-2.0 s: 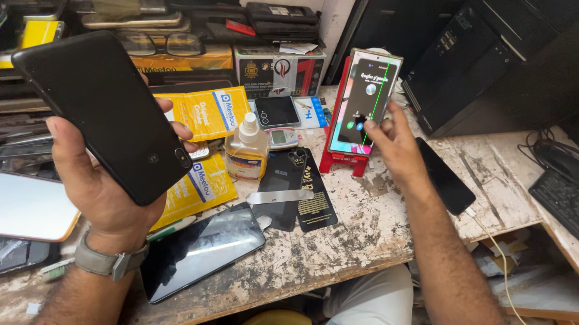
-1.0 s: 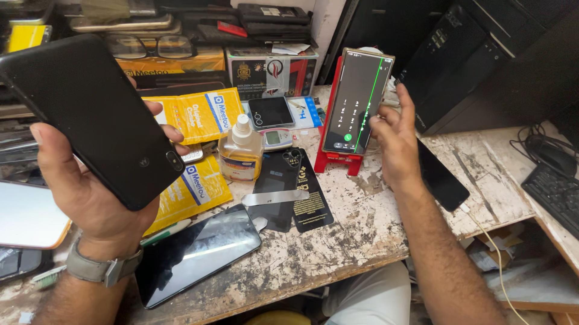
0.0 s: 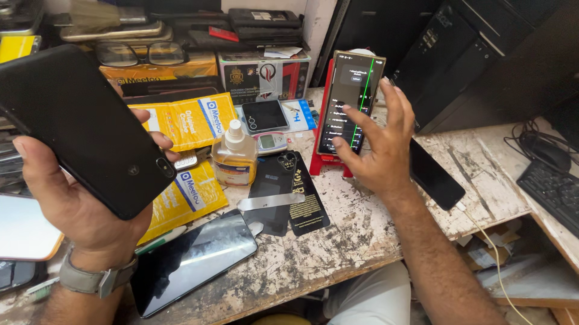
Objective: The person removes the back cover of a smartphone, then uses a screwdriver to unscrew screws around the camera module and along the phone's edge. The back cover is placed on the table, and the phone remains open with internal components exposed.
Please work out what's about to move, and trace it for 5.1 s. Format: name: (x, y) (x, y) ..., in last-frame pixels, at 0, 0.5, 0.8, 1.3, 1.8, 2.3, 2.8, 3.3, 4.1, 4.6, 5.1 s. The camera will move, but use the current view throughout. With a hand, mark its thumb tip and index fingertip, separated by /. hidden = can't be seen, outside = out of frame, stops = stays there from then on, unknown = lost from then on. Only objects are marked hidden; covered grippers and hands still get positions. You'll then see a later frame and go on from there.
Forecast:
left hand: (18, 152)/(113, 113) (19, 153)/(114, 113) (15, 152)/(111, 113) (16, 153)/(112, 112) (16, 152)/(111, 115) (17, 154)/(108, 114) (18, 151)/(111, 113) (25, 154)/(118, 110) (28, 159)/(119, 125) (25, 154)/(118, 121) (29, 147)/(119, 102)
right hand: (335, 142)/(346, 112) (344, 134)/(372, 116) (340, 140)/(359, 127) (327, 158)/(343, 144) (367, 127)/(379, 101) (337, 156)/(385, 82) (347, 147)/(389, 81) (349, 145)/(387, 81) (338, 146)/(381, 83) (348, 138)/(394, 80) (351, 136)/(394, 81)

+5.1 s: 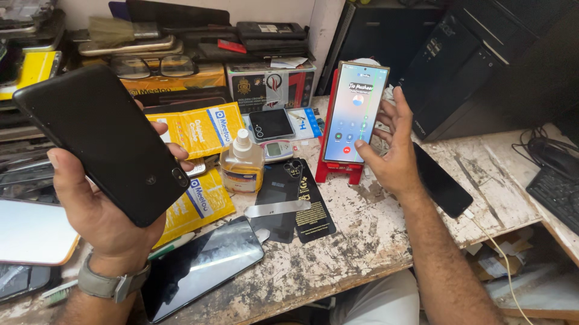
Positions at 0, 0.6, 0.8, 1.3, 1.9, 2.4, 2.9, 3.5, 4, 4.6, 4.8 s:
black-cased smartphone: (104, 143) (106, 143) (143, 155) (170, 127) (158, 141) (149, 149) (179, 159) (164, 147) (149, 146) (150, 152) (152, 154)
left hand: (49, 156)/(132, 112) (65, 162)/(140, 124) (96, 160)/(145, 127) (131, 129)/(186, 108) (120, 148)/(187, 124) (99, 151)/(175, 118) (126, 148)/(201, 120) (101, 135)/(184, 112) (90, 139)/(175, 107) (99, 154)/(176, 119) (102, 159)/(177, 122)
right hand: (356, 143)/(399, 89) (358, 142)/(397, 90) (357, 145)/(390, 96) (343, 113)/(378, 70) (368, 134)/(405, 90) (370, 136)/(405, 92) (375, 128)/(408, 92) (390, 122)/(397, 110) (377, 127)/(373, 126) (272, 218)/(275, 206) (274, 214)/(274, 206)

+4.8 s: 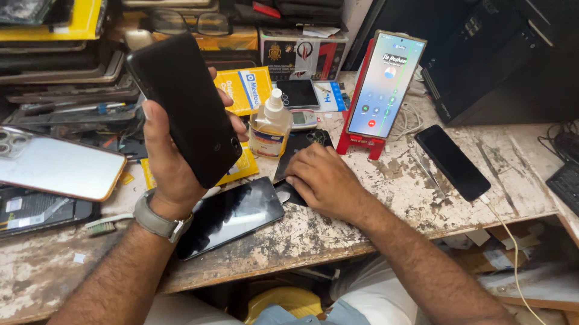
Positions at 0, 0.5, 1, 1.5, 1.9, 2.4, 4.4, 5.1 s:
black-cased smartphone: (185, 109) (185, 114) (181, 97) (184, 161) (188, 160) (179, 163) (189, 166) (189, 166)
opened smartphone with exposed battery: (452, 162) (452, 162) (452, 162) (452, 162) (452, 162) (452, 162) (284, 179) (258, 228)
left hand: (142, 107)/(209, 81) (147, 112)/(210, 84) (141, 102)/(199, 58) (211, 183)/(193, 132) (206, 188)/(190, 137) (198, 186)/(173, 140) (226, 155)/(271, 137) (217, 207)/(268, 178)
right hand: (290, 183)/(291, 177) (286, 188)/(290, 181) (298, 175)/(300, 168) (300, 174)/(303, 167) (289, 185)/(296, 175) (397, 178)/(403, 168) (559, 107)/(576, 104) (441, 151)/(442, 143)

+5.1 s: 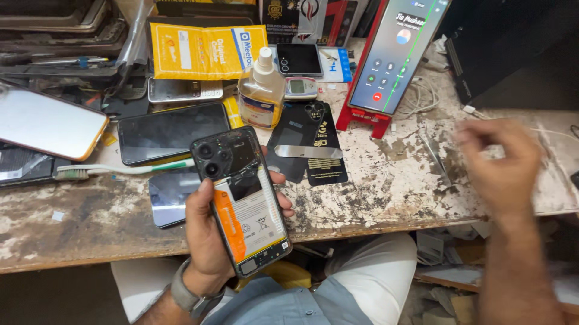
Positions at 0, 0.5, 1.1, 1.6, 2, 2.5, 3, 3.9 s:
opened smartphone with exposed battery: (241, 200) (212, 202) (213, 208) (228, 211) (258, 199) (263, 192) (236, 207) (260, 162)
flat metal pry tool: (308, 152) (308, 152) (308, 152) (291, 149) (349, 155) (353, 173) (348, 158) hidden
left hand: (204, 176)/(262, 151) (163, 189)/(223, 145) (170, 194)/(224, 154) (181, 181)/(254, 170) (216, 172)/(283, 159) (224, 162)/(296, 170) (188, 175)/(260, 170) (222, 147)/(264, 130)
right hand: (455, 135)/(458, 126) (295, 164)/(296, 146) (295, 184)/(282, 171) (299, 156)/(299, 140) (338, 155)/(340, 147) (340, 175)/(342, 167) (352, 166)/(350, 153) (314, 172)/(307, 140)

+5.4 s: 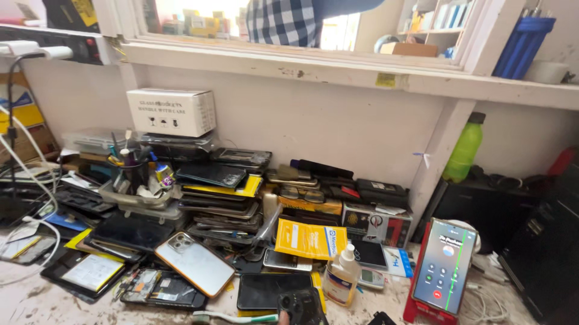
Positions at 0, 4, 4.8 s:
opened smartphone with exposed battery: (303, 310) outside (344, 280)
black phone back cover: (380, 320) (380, 320) outside
black card with gold lettering: (388, 324) (388, 324) outside
left hand: (284, 297)/(306, 285) (234, 273)/(246, 227) (342, 282)/(371, 273)

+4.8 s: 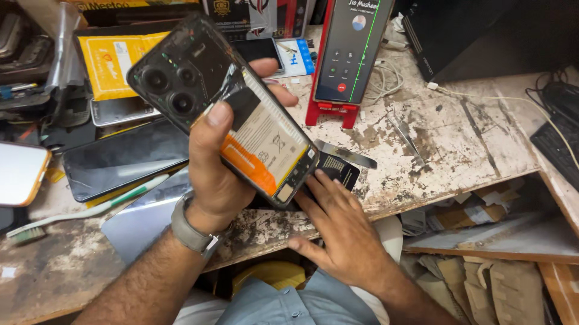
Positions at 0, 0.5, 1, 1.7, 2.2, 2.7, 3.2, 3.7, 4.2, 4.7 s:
opened smartphone with exposed battery: (223, 110) (212, 125) (207, 128) (213, 138) (192, 132) (189, 132) (171, 125) (168, 123) (244, 141) (246, 147)
black phone back cover: (301, 188) (312, 194) (306, 193) (306, 193) (306, 193) (306, 193) (306, 193) (306, 193) (306, 193) hidden
black card with gold lettering: (335, 170) (310, 152) (318, 152) (318, 152) (318, 152) (318, 152) (304, 145) (305, 143) (330, 146) (330, 146)
left hand: (217, 117)/(261, 85) (193, 114)/(250, 85) (183, 122)/(246, 89) (190, 134)/(244, 95) (162, 129)/(222, 89) (158, 123)/(216, 84) (133, 128)/(205, 84) (137, 129)/(206, 86) (193, 120)/(271, 97) (174, 125)/(265, 95)
right hand: (291, 243)/(303, 191) (318, 195)/(320, 158) (331, 186)/(331, 150) (342, 87)/(373, 35) (344, 111)/(370, 65) (372, 80)/(397, 41) (317, 174)/(312, 152) (316, 174)/(310, 152) (294, 182)/(291, 156) (277, 195)/(283, 160)

